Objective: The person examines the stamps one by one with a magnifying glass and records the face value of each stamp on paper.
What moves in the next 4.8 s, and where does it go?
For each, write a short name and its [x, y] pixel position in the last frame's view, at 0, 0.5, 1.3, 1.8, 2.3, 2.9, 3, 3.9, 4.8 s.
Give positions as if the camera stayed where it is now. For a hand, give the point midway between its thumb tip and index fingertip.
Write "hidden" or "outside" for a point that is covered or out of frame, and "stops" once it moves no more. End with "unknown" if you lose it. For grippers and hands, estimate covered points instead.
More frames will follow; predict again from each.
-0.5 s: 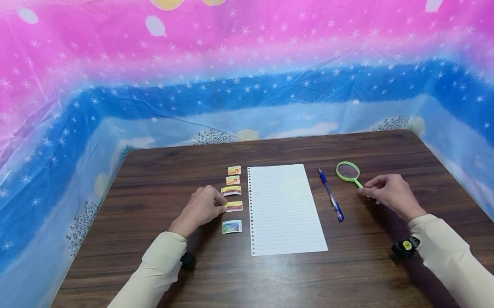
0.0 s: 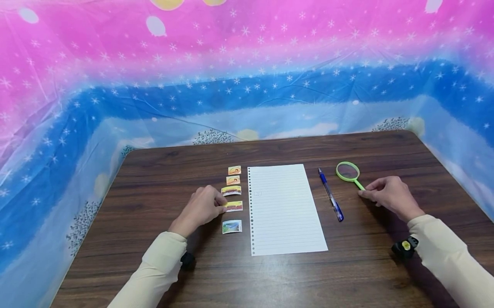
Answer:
green magnifying glass: [353, 177] [353, 178] [331, 172] [308, 175] [287, 180] [268, 187] [263, 189] [248, 201] [247, 204]
right hand: [352, 191] [353, 192] [334, 187] [312, 188] [295, 190] [277, 198] [274, 199] [261, 208] [259, 211]

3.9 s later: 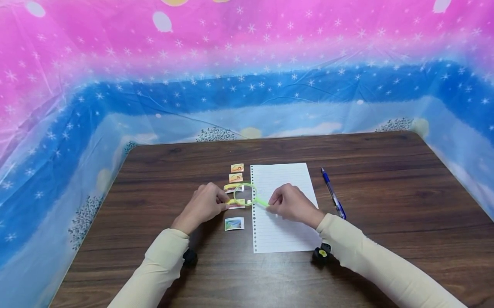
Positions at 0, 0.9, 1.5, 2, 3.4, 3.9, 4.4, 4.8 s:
green magnifying glass: [251, 199] [250, 202] [253, 200] [271, 188] [333, 168] [345, 170] [348, 173] [348, 175]
right hand: [264, 207] [262, 209] [266, 208] [280, 199] [335, 181] [345, 184] stops

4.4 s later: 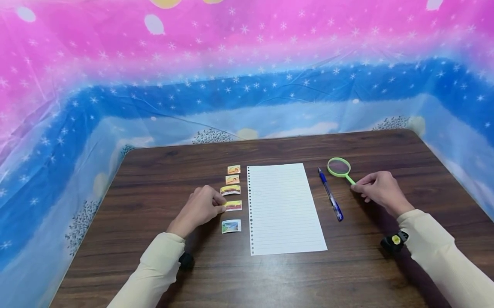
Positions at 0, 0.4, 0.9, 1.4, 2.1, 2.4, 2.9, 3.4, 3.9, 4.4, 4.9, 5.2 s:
blue ballpoint pen: [330, 194] [330, 194] [330, 194] [330, 194] [330, 194] [330, 194] [330, 194] [330, 193] [331, 192] [335, 188] [332, 182] [329, 179]
left hand: [223, 203] [223, 203] [223, 203] [222, 202] [236, 202] [247, 208] [262, 221] [270, 229] stops
right hand: [344, 187] [344, 188] [344, 189] [346, 186] [339, 185] [332, 189] [323, 194] [322, 195] [324, 195] [328, 190] [325, 183] [322, 180]

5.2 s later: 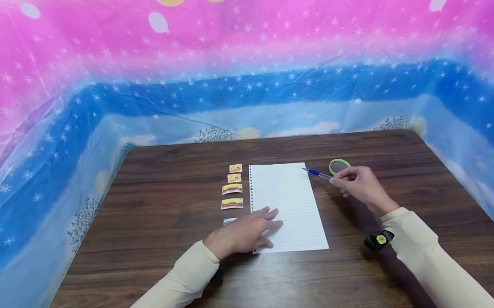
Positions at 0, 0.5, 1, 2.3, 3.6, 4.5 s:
blue ballpoint pen: [330, 179] [327, 176] [327, 173] [320, 171] [299, 176] [293, 176]
right hand: [324, 180] [321, 176] [319, 171] [306, 172] [280, 180] [269, 183]

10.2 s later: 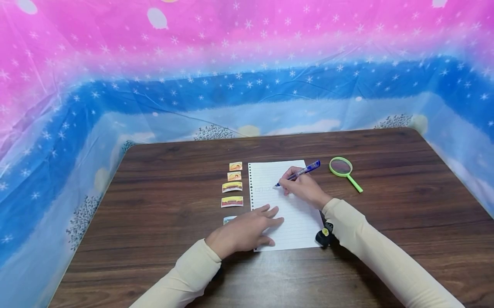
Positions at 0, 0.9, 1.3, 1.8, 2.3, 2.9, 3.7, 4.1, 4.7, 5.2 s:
blue ballpoint pen: [297, 175] [296, 176] [298, 174] [301, 172] [307, 171] [315, 170] [329, 169] [335, 170] [340, 175] [335, 183]
right hand: [275, 181] [274, 181] [275, 179] [277, 176] [286, 173] [299, 169] [317, 167] [325, 169] [331, 174] [329, 184]

